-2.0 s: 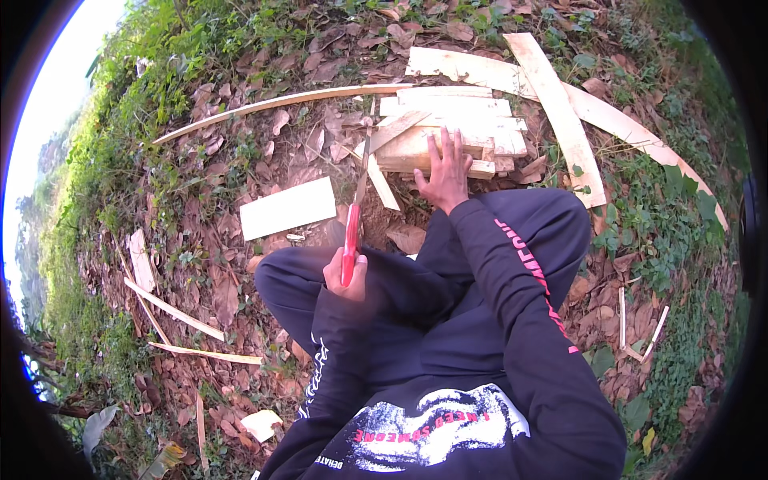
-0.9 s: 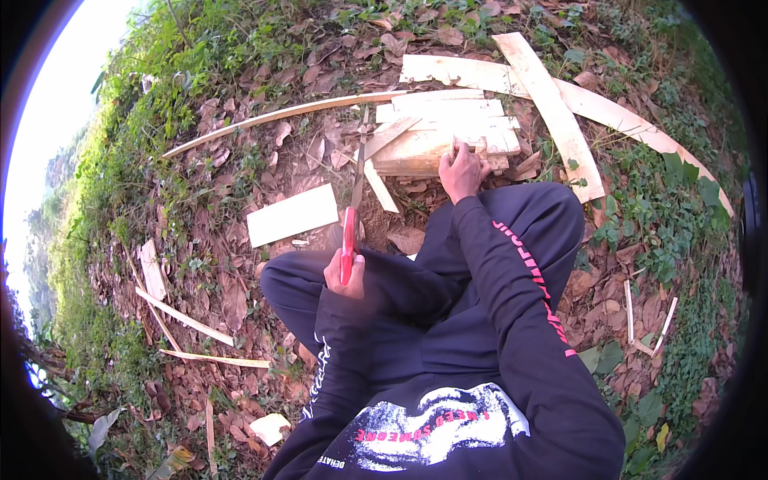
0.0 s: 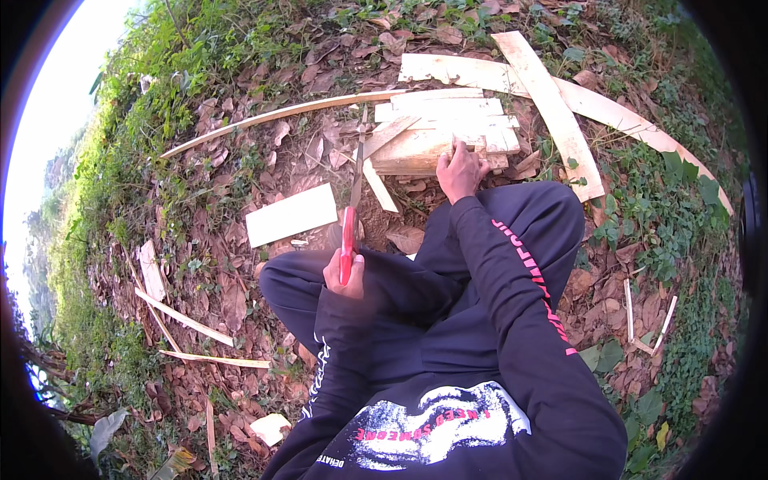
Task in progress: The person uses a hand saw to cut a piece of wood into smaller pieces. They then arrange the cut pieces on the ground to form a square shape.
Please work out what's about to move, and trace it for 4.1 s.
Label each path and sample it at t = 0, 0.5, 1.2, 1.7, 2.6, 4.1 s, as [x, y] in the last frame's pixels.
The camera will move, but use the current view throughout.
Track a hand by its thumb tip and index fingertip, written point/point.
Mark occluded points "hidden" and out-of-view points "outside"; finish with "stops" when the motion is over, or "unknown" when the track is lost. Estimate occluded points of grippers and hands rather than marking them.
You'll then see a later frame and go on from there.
right hand: [445, 156]/[457, 145] [445, 156]/[457, 145] [444, 156]/[456, 146] [445, 157]/[454, 148] [458, 152]/[459, 152] [397, 119]/[406, 129]

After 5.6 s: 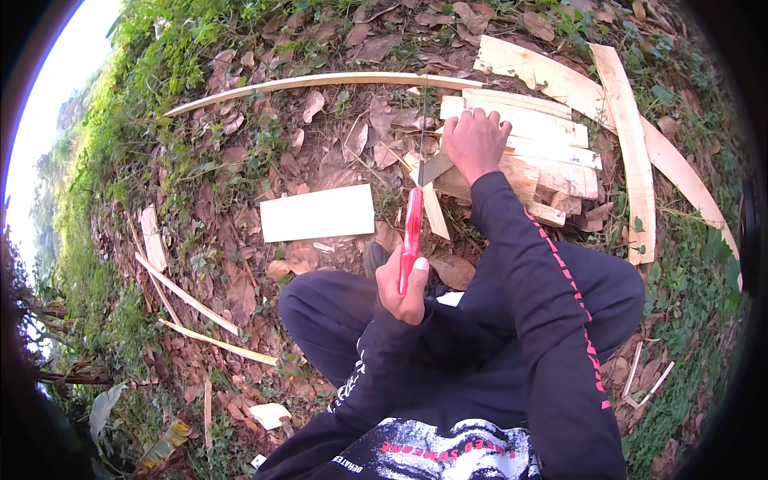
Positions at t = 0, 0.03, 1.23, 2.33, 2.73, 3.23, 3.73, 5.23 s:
hand saw with red handle: [419, 187] [422, 185] [416, 211] [421, 232] [429, 176] [430, 209] [421, 267] [419, 180]
short flat wooden slat: [443, 161] [444, 160] [441, 161] [451, 160] [455, 159] [457, 159] [457, 159] [461, 153]
left hand: [421, 261]/[425, 262] [425, 262]/[428, 262] [402, 256]/[417, 297] [434, 309]/[418, 308] [438, 248]/[434, 261] [434, 278]/[431, 285] [421, 324]/[421, 321] [433, 261]/[431, 270]
right hand: [458, 119]/[465, 130] [458, 120]/[465, 130] [463, 123]/[470, 115] [463, 124]/[475, 127] [467, 128]/[476, 136] [470, 127]/[479, 135] stops

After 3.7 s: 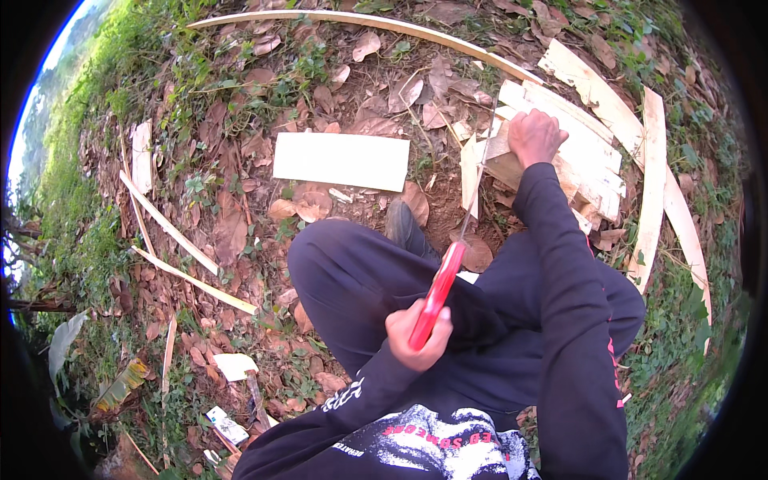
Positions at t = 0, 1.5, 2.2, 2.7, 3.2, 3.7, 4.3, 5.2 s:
hand saw with red handle: [461, 239] [484, 150] [474, 202] [482, 160] [481, 172] [450, 243] [486, 143] [483, 166]
left hand: [449, 298]/[448, 295] [477, 236]/[471, 244] [454, 280]/[454, 275] [473, 239]/[466, 246] [466, 255]/[464, 256] [438, 301]/[441, 289] [471, 231]/[471, 232] [465, 242]/[465, 245]

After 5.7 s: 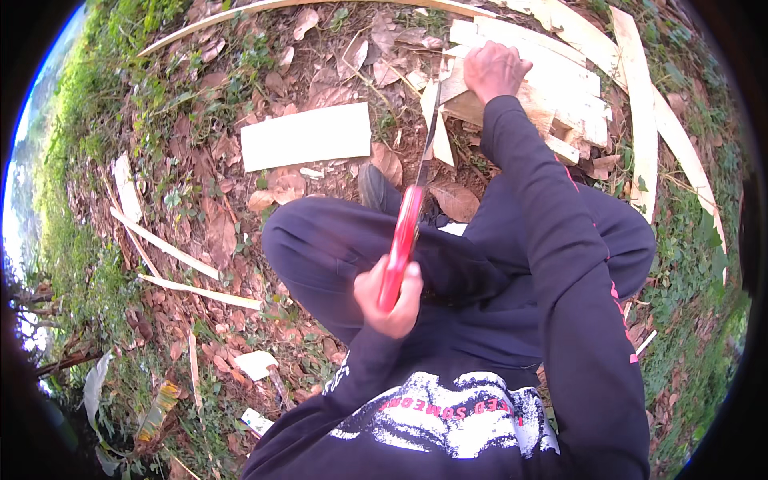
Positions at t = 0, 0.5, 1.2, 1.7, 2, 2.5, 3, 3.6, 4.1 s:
hand saw with red handle: [418, 184] [415, 168] [418, 175] [392, 187] [435, 216] [460, 144] [334, 70] [355, 91] [355, 91]
short flat wooden slat: [458, 82] [450, 81] [456, 78] [478, 65] [520, 103] [502, 160] [557, 242] [513, 324] [504, 313]
left hand: [414, 249]/[414, 232] [413, 240]/[409, 228] [410, 246]/[410, 245] [360, 292]/[357, 298] [353, 323]/[380, 295] [393, 283]/[418, 223] [357, 141]/[345, 124] [479, 315]/[477, 295] [472, 284]/[465, 287]
right hand: [478, 49]/[482, 61] [472, 50]/[477, 59] [478, 49]/[484, 56] [486, 64]/[506, 43] [520, 123]/[521, 106] [510, 167]/[509, 157] [565, 271]/[571, 258] [531, 332]/[541, 315] [524, 327]/[533, 309]

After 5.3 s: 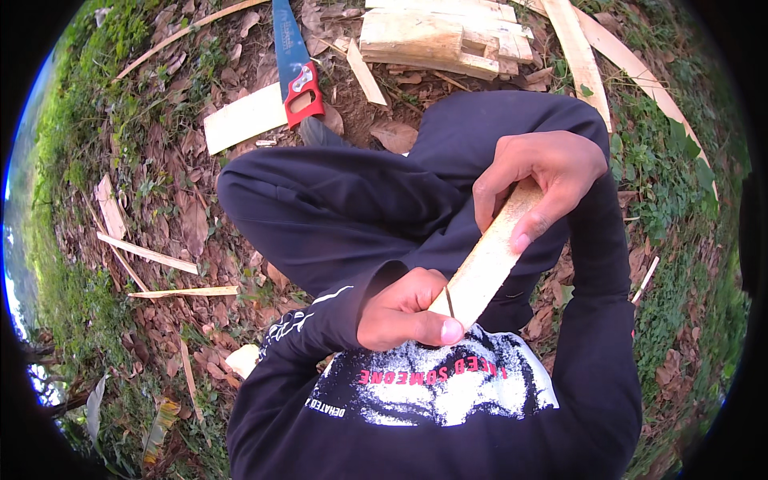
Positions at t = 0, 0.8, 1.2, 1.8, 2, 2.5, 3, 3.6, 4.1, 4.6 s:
hand saw with red handle: [295, 62] [295, 62] [295, 62] [295, 62] [297, 54] [297, 61] [288, 54] [349, 48] [343, 54] [346, 59]
short flat wooden slat: [488, 260] [459, 226] [454, 211] [495, 129] [439, 65] [390, 35] [378, 33] stops
small wood offcut: [440, 306] [407, 252] [401, 231] [187, 63] hidden hidden hidden hidden hidden hidden
left hand: [457, 336]/[428, 340] [410, 277]/[453, 262] [398, 232]/[439, 232] [206, 81]/[199, 81] [305, 95]/[293, 102] [334, 107]/[314, 108] [300, 89]/[294, 94] [332, 93]/[346, 107] [327, 98]/[340, 114] [336, 104]/[347, 121]
right hand: [520, 260]/[497, 237] [483, 217]/[455, 201] [486, 211]/[459, 190] [518, 135]/[505, 122] [452, 69]/[450, 57] [409, 25]/[399, 22] [384, 13]/[394, 17] [380, 9]/[391, 21] stops

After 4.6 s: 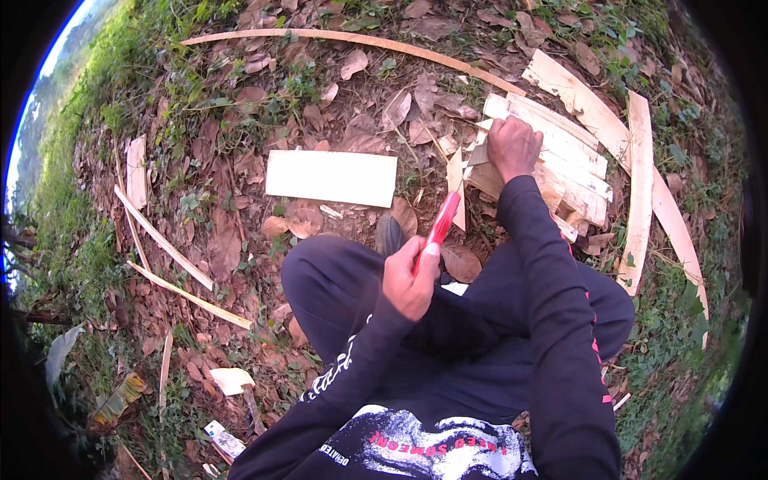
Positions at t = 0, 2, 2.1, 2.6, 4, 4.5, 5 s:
hand saw with red handle: [457, 191] [448, 216] [447, 207] [422, 238] [436, 240] [455, 214] [460, 202]
left hand: [434, 245]/[435, 260] [431, 291]/[427, 293] [431, 285]/[427, 286] [394, 315]/[386, 318] [414, 315]/[410, 316] [436, 291]/[433, 287] [448, 281]/[445, 275]

